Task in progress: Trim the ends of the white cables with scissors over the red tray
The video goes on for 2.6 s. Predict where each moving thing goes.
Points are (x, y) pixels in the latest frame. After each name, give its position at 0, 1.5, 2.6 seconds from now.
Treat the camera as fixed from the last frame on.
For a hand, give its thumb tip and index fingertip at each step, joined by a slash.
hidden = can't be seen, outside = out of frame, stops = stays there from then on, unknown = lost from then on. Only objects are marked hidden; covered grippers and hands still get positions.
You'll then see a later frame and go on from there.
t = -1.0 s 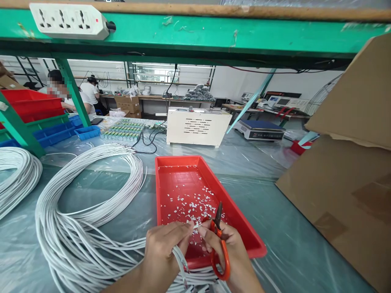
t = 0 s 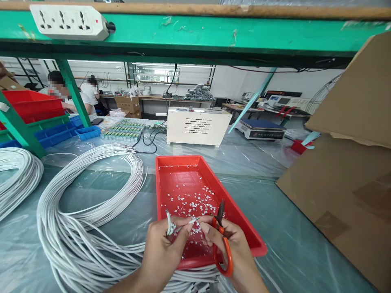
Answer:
bunch of white cable ends: (170, 226) (179, 225) (179, 222)
left hand: (193, 227)/(199, 222) (195, 223)/(199, 243) (196, 228)/(198, 242)

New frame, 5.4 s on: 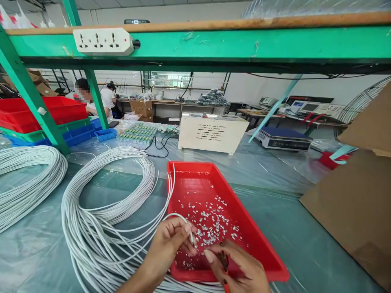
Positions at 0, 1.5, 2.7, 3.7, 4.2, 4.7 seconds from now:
orange-handled scissors: hidden (216, 272) (216, 271) (219, 269) (225, 269) (225, 261)
single white cable: (180, 217) (177, 243) (179, 233) (177, 224) (185, 224) (184, 217)
left hand: (196, 221)/(198, 234) (201, 245)/(204, 262) (202, 241)/(203, 259) (199, 234)/(191, 246) (205, 240)/(206, 246) (203, 236)/(201, 251)

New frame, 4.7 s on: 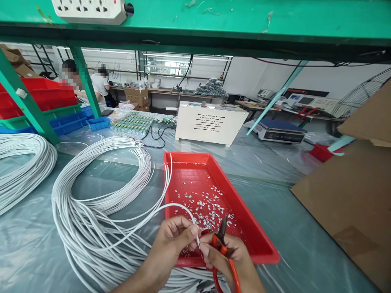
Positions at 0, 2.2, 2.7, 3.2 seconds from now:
single white cable: (181, 207) (183, 235) (193, 262) (189, 258)
left hand: (201, 226)/(198, 240) (213, 249)/(226, 251) (147, 282)/(154, 247) (174, 243)/(165, 252)

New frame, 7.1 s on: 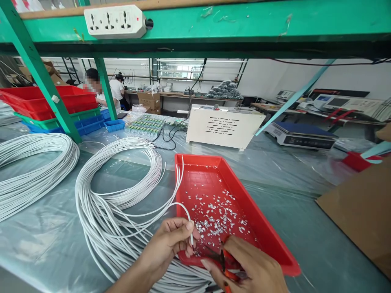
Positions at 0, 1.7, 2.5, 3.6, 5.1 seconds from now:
orange-handled scissors: (225, 263) (229, 260) (246, 262) (238, 247) (230, 252)
single white cable: (182, 207) (183, 207) (189, 218) (182, 231) (179, 219)
left hand: (195, 222)/(198, 239) (197, 222)/(198, 235) (209, 247)/(222, 236) (222, 262)/(228, 244) (209, 246)/(213, 237)
right hand: (209, 259)/(221, 263) (211, 248)/(228, 270) (226, 249)/(224, 251) (220, 245)/(220, 245) (229, 246)/(237, 258)

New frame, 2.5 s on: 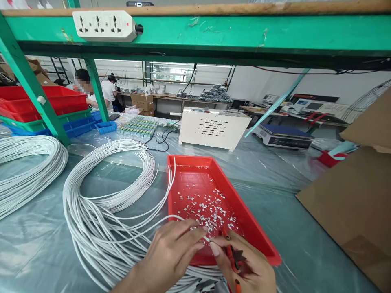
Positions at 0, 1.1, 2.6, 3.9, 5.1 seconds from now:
orange-handled scissors: (231, 256) (224, 243) (218, 248) (218, 248) (224, 253)
single white cable: (179, 218) (173, 231) (170, 220) (170, 220) (170, 227)
left hand: (198, 245)/(210, 234) (210, 258)/(216, 240) (198, 244)/(202, 235) (199, 244)/(202, 236) (198, 239)/(204, 257)
right hand: (213, 245)/(212, 247) (208, 242)/(208, 243) (217, 243)/(225, 253) (215, 242)/(225, 254) (206, 245)/(204, 244)

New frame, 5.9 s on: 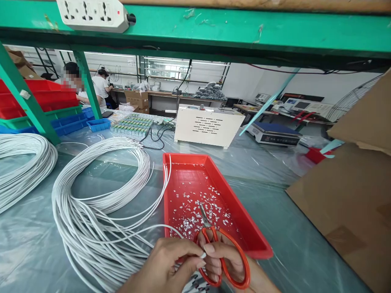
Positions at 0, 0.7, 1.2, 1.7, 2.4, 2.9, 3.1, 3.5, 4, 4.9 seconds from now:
orange-handled scissors: (215, 243) (221, 241) (210, 249) (210, 249) (215, 253) (212, 247) (212, 247) (211, 247) (213, 256) (224, 253)
single white cable: (173, 230) (168, 226) (167, 223) (167, 222) (165, 221) (166, 219) (165, 220) (165, 219) (165, 220) (162, 228)
left hand: (202, 259)/(209, 265) (198, 251)/(203, 238) (198, 248)/(200, 237) (199, 247)/(201, 237) (193, 243)/(197, 232) (192, 242)/(197, 231) (193, 243)/(196, 232) (191, 240)/(194, 231) (189, 241)/(194, 226) (198, 244)/(201, 265)
right hand: (206, 249)/(209, 254) (202, 236)/(207, 243) (204, 243)/(215, 257) (205, 241)/(216, 256) (212, 245)/(214, 248) (208, 238)/(217, 253) (208, 238)/(218, 254) (208, 240)/(218, 255) (216, 245)/(218, 254) (199, 245)/(199, 245)

